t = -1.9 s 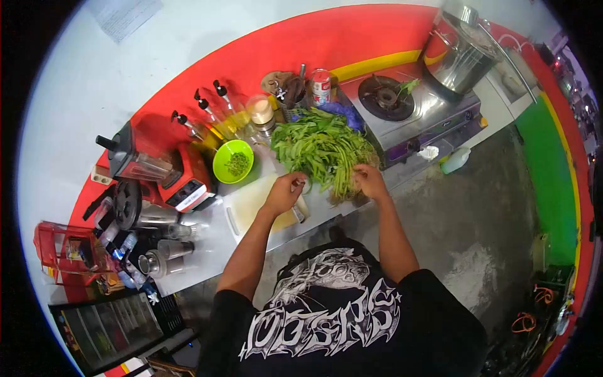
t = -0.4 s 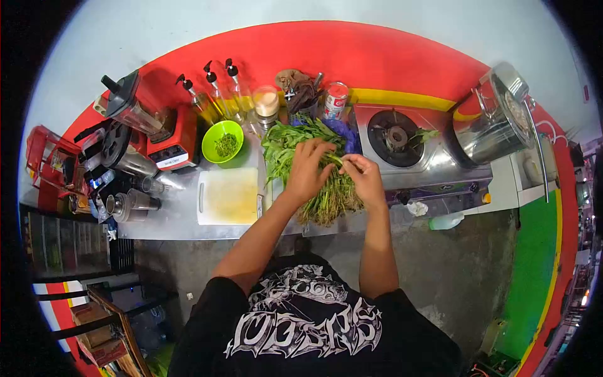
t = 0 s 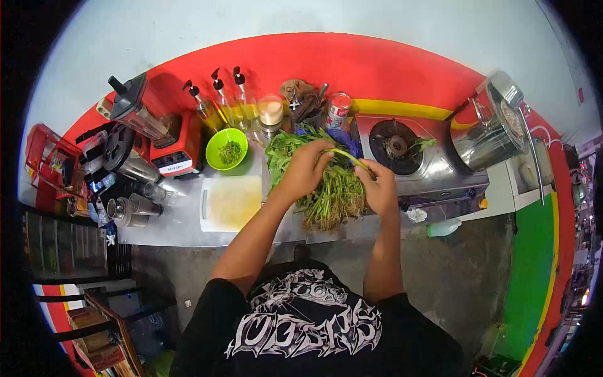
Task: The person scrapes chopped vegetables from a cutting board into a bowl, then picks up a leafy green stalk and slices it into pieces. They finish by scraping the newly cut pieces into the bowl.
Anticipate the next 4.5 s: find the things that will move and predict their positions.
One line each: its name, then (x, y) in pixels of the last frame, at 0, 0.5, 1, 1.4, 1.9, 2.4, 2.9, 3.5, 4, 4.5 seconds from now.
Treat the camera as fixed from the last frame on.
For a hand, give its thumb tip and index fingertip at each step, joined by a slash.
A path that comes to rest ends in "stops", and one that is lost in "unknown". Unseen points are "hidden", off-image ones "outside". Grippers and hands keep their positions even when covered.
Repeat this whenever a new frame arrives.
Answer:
steel kitchen knife: (267, 207) (267, 207) (267, 207) (267, 207) (267, 207) (266, 196) (268, 192) (253, 203) (250, 200) (246, 198)
single leafy green stalk: (347, 156) (335, 140) (272, 159) (208, 177) (214, 203) (215, 213) (218, 218) stops
left hand: (333, 155)/(331, 146) (309, 161)/(312, 143) (248, 165)/(249, 144) (196, 183)/(200, 176) (208, 202)/(209, 199) (227, 211)/(230, 206) (232, 209)/(233, 201) stops
right hand: (357, 166)/(357, 162) (371, 164)/(374, 160) (293, 171)/(298, 162) (207, 180)/(205, 170) (252, 199)/(255, 189) (259, 212)/(271, 210) (274, 213)/(283, 205) (263, 213)/(271, 214) (260, 211)/(269, 210) (256, 209)/(264, 206)

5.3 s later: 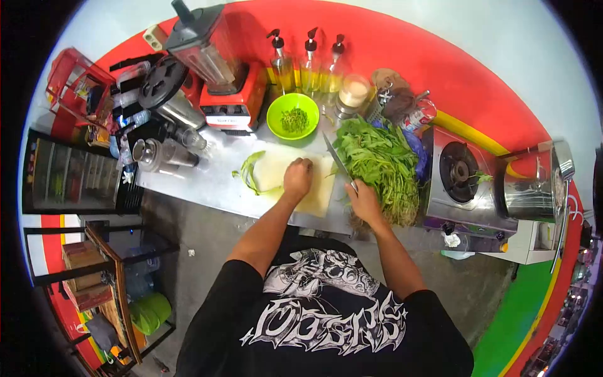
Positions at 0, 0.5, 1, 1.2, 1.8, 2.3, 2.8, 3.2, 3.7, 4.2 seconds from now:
steel kitchen knife: (340, 164) (348, 155) (345, 151) (349, 152) (334, 170) (310, 185) (320, 180) (291, 168) (248, 157) (249, 142)
single leafy green stalk: (257, 190) (257, 190) (257, 190) (257, 190) (254, 182) (259, 190) (257, 187) (260, 177) (262, 170) (256, 167)
left hand: (310, 166)/(310, 164) (318, 148)/(316, 146) (327, 148)/(326, 137) (332, 146)/(328, 129) (280, 166)/(281, 159) (260, 191)/(254, 198) (255, 192)/(251, 195) (253, 180)/(248, 169) (249, 177)/(250, 165) (245, 180)/(245, 167)
right hand: (347, 183)/(355, 188) (352, 175)/(359, 185) (349, 173)/(356, 185) (353, 175)/(360, 186) (341, 188)/(349, 195) (324, 202)/(332, 204) (331, 201)/(340, 208) (305, 190)/(315, 198) (268, 178)/(272, 189) (266, 163)/(261, 146)

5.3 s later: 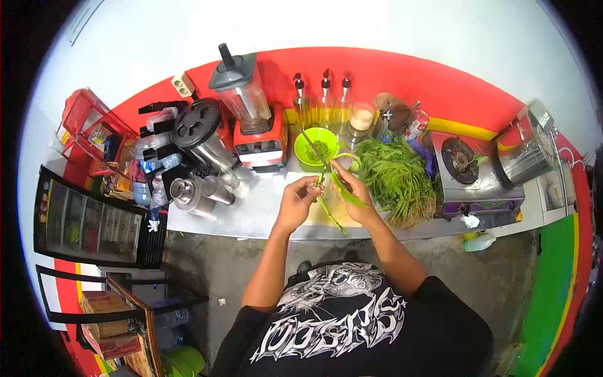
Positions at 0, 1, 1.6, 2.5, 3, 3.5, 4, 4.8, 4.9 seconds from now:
steel kitchen knife: (322, 159) (293, 200) (298, 184) (305, 177) (303, 172) (302, 157) (303, 173) (305, 192) (307, 191)
single leafy green stalk: (320, 188) (240, 218) (243, 213) (311, 191) (312, 192) (267, 208) (241, 233) (257, 216) (257, 217)
loose green leaves: hidden (308, 196) (299, 198) (299, 198) (299, 198) (299, 198) (296, 199) stops
left hand: (319, 187)/(322, 178) (243, 221)/(243, 215) (242, 211)/(248, 208) (310, 202)/(310, 198) (311, 202)/(310, 200) (268, 215)/(267, 214) (242, 237)/(242, 230) (256, 219)/(259, 218) (256, 219)/(259, 218)
right hand: (332, 181)/(330, 158) (297, 198)/(296, 206) (307, 185)/(308, 197) (324, 192)/(317, 166) (322, 190)/(314, 172) (316, 173)/(311, 159) (305, 196)/(307, 196) (311, 192)/(310, 196) (312, 190)/(312, 197)

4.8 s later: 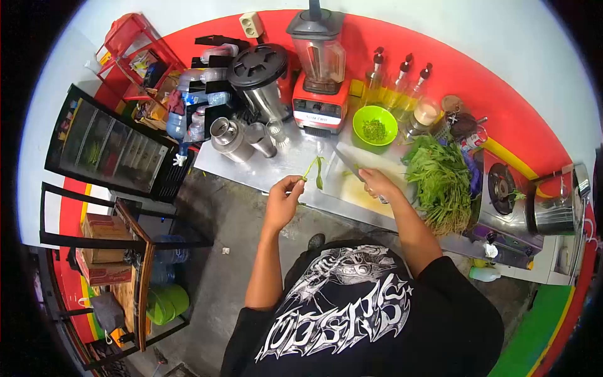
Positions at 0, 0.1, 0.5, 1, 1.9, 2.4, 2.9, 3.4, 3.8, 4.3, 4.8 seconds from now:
steel kitchen knife: (353, 167) (355, 167) (359, 160) (364, 155) (376, 158) (353, 166) (370, 180) (379, 189) (351, 180) (388, 183) (413, 210)
single leafy green stalk: (303, 178) (303, 179) (309, 177) (333, 169) (339, 180) (292, 185) (292, 183) (278, 175) (293, 167) (357, 167) (365, 190)
loose green leaves: (347, 173) (347, 173) (347, 173) (347, 173) (347, 173) (360, 169) (355, 171) (355, 171) (343, 169) stops
left hand: (302, 181)/(304, 181) (302, 181)/(305, 180) (305, 181)/(307, 180) (330, 169)/(334, 169) (338, 181)/(338, 182) (291, 185)/(294, 185) (292, 185)/(294, 186) (278, 175)/(281, 176) (292, 166)/(295, 168) (359, 158)/(362, 161) (360, 183)/(357, 175)
right hand: (360, 169)/(356, 172) (362, 168)/(358, 174) (368, 160)/(357, 172) (377, 160)/(357, 154) (376, 161)/(375, 153) (358, 168)/(355, 167) (371, 187)/(372, 190) (375, 197)/(380, 196) (346, 187)/(354, 186) (387, 194)/(392, 191) (411, 228)/(411, 224)

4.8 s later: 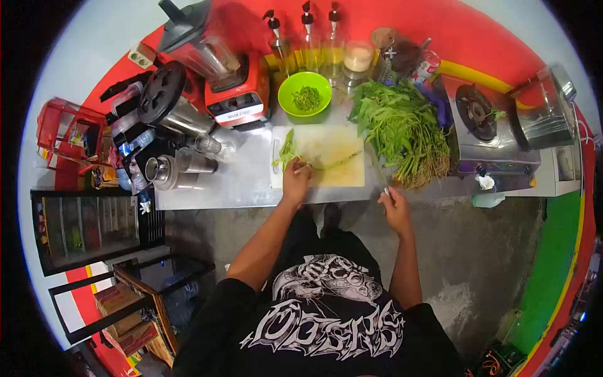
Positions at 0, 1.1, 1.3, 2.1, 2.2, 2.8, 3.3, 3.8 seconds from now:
steel kitchen knife: (379, 172) (338, 165) (337, 163) (329, 158) (327, 162) (327, 167) (339, 163) (343, 163)
single leafy green stalk: (318, 168) (325, 167) (324, 167) (317, 165) (317, 165) (310, 167) (316, 165) (311, 155)
left hand: (308, 163)/(303, 155) (321, 168)/(321, 165) (319, 168)/(319, 167) (316, 168)/(317, 163) (316, 167)/(316, 162) (308, 164)/(301, 148) (311, 161)/(302, 170) (318, 156)/(306, 158)
right hand: (382, 193)/(382, 187) (346, 187)/(353, 187) (344, 189)/(352, 188) (338, 179)/(345, 178) (338, 181)/(344, 180) (338, 184)/(344, 181) (349, 183)/(355, 179) (353, 183)/(359, 183)

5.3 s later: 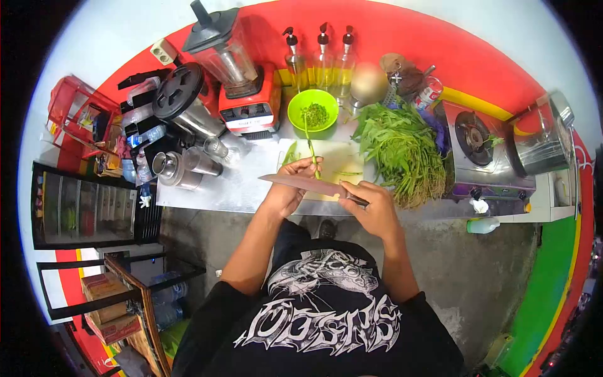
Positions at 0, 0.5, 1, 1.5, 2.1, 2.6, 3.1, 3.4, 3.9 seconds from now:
steel kitchen knife: (318, 187) (308, 191) (302, 188) (300, 188) (307, 182) (312, 178) (313, 176) stops
single leafy green stalk: (312, 151) (299, 152) (290, 150) (292, 148) (294, 147) (303, 146) stops
left hand: (315, 163)/(320, 158) (302, 164)/(308, 157) (295, 162)/(302, 155) unknown
right hand: (342, 201)/(345, 180) (334, 204)/(336, 183) (328, 200)/(330, 180) (325, 199)/(327, 180) (333, 195)/(335, 178) (336, 194)/(340, 176) (338, 190)/(340, 172) stops

